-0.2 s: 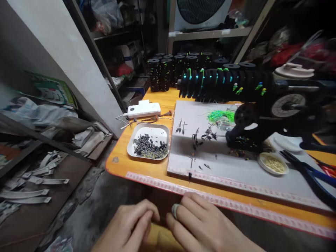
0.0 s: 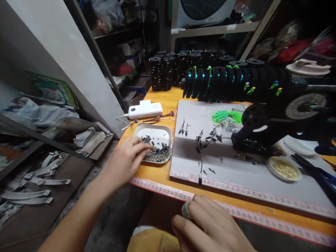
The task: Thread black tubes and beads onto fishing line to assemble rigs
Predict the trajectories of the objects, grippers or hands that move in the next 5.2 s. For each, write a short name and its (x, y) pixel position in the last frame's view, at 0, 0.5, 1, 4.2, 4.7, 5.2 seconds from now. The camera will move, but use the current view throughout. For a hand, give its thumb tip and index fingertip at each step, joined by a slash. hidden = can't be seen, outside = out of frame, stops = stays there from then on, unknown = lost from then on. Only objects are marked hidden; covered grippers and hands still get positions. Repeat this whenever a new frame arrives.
fishing line rig with black tube: (200, 181) (211, 172) (205, 171) (226, 170) (219, 166) (217, 169)
small gold bead: hidden hidden hidden hidden (299, 168) (250, 223)
right hand: (182, 219)/(176, 225) (206, 200)/(200, 207) (212, 215)/(220, 237) (299, 217)/(315, 231) (299, 170)/(305, 169) (255, 226)/(259, 217)

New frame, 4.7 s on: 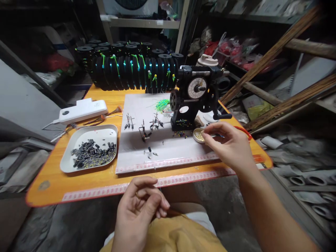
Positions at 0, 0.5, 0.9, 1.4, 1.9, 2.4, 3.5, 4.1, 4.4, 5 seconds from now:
fishing line rig with black tube: (150, 150) (146, 153) (137, 159) (138, 156) (141, 153) (146, 151) (145, 154) (145, 159) (141, 164) (147, 166)
small gold bead: (202, 133) (170, 186) (166, 196) (161, 203) (148, 209) (149, 207) (159, 208) (157, 204) (156, 202) (155, 199)
left hand: (162, 189)/(154, 184) (168, 192)/(154, 190) (169, 203)/(155, 198) (160, 202)/(149, 196) (147, 216)/(136, 207) (149, 211)/(137, 202) (156, 207)/(146, 204) (156, 203)/(161, 205) (155, 196)/(161, 198) (160, 202)/(147, 189)
right hand: (202, 135)/(205, 133) (173, 187)/(175, 179) (169, 201)/(173, 193) (174, 211)/(160, 208) (177, 176)/(172, 174) (171, 176)/(166, 173) (161, 208)/(152, 209) (173, 221)/(174, 239) (168, 206)/(167, 218) (159, 198)/(171, 192)

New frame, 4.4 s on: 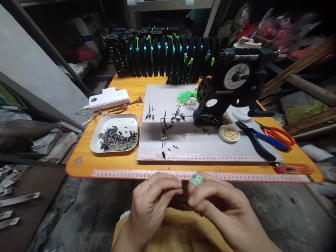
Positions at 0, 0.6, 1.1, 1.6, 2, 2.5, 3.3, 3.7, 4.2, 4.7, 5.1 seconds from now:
fishing line rig with black tube: (163, 154) (170, 157) (167, 158) (174, 151) (183, 156) (190, 158) (176, 148) (166, 145) (166, 143) (171, 145) (171, 144)
small gold bead: (180, 194) (178, 190) (180, 183) (182, 176) hidden hidden hidden hidden hidden (188, 161) (190, 167)
left hand: (177, 187)/(184, 190) (182, 194)/(172, 179) (187, 198)/(198, 190) (176, 172)/(181, 166) (174, 173)/(177, 164) (203, 183)/(222, 170) (185, 171)/(194, 176) (175, 166)/(181, 171) (178, 160)/(185, 159) (184, 162)/(191, 162) (185, 168)/(188, 169)
right hand: (193, 200)/(192, 210) (182, 190)/(194, 186) (179, 186)/(192, 176) (192, 170)/(188, 172) (201, 182)/(203, 184) (221, 174)/(232, 175) (210, 172)/(223, 169) (208, 170)/(199, 172) (200, 169)/(188, 162) unknown

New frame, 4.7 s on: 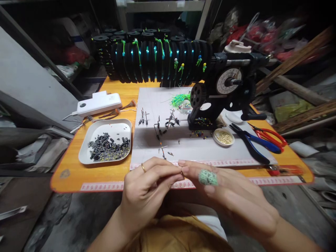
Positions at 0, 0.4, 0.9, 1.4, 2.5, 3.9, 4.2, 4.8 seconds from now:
small gold bead: (182, 173) (185, 181) hidden hidden hidden hidden hidden (180, 170)
left hand: (179, 173)/(186, 175) (179, 181)/(182, 183) (174, 175)/(177, 181) (180, 177)/(180, 181) (171, 172)/(177, 177) (178, 176)/(180, 182) (175, 171)/(177, 179) (175, 172)/(179, 175)

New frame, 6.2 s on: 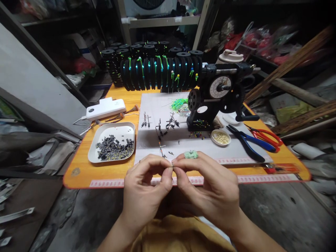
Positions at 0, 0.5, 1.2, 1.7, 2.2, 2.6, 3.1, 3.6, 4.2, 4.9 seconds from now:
fishing line rig with black tube: (162, 153) (163, 160) (163, 157) (165, 160) (163, 159) (164, 160) (166, 159) (165, 159) (168, 160) (163, 153)
left hand: (170, 166)/(169, 169) (169, 172)/(167, 173) (170, 175)/(175, 175) (171, 176)/(176, 176) (171, 176)/(177, 175) (171, 177)/(174, 182) (178, 179)/(176, 186) (177, 177)/(176, 186) (178, 179)/(177, 184) (173, 168)/(169, 167)
right hand: (178, 168)/(173, 169) (183, 172)/(182, 176) (186, 175)/(185, 179) (187, 174)/(187, 180) (184, 175)/(184, 180) (179, 175)/(177, 182) (181, 178)/(177, 183) (182, 179)/(178, 184) (186, 184)/(178, 179) (184, 173)/(182, 175)

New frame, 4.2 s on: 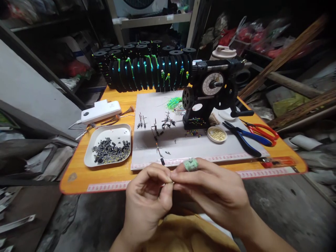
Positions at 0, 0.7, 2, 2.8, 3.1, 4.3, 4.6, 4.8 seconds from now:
fishing line rig with black tube: (162, 161) (159, 154) (169, 145) (173, 148) (175, 150) (183, 149) stops
left hand: (173, 180)/(171, 185) (168, 169)/(164, 168) (160, 166)/(169, 160) (170, 159)/(172, 162) stops
right hand: (181, 185)/(172, 180) (180, 173)/(178, 175) (180, 161)/(179, 164) (187, 159)/(188, 164) (189, 159)/(190, 164) (196, 158)/(198, 162) stops

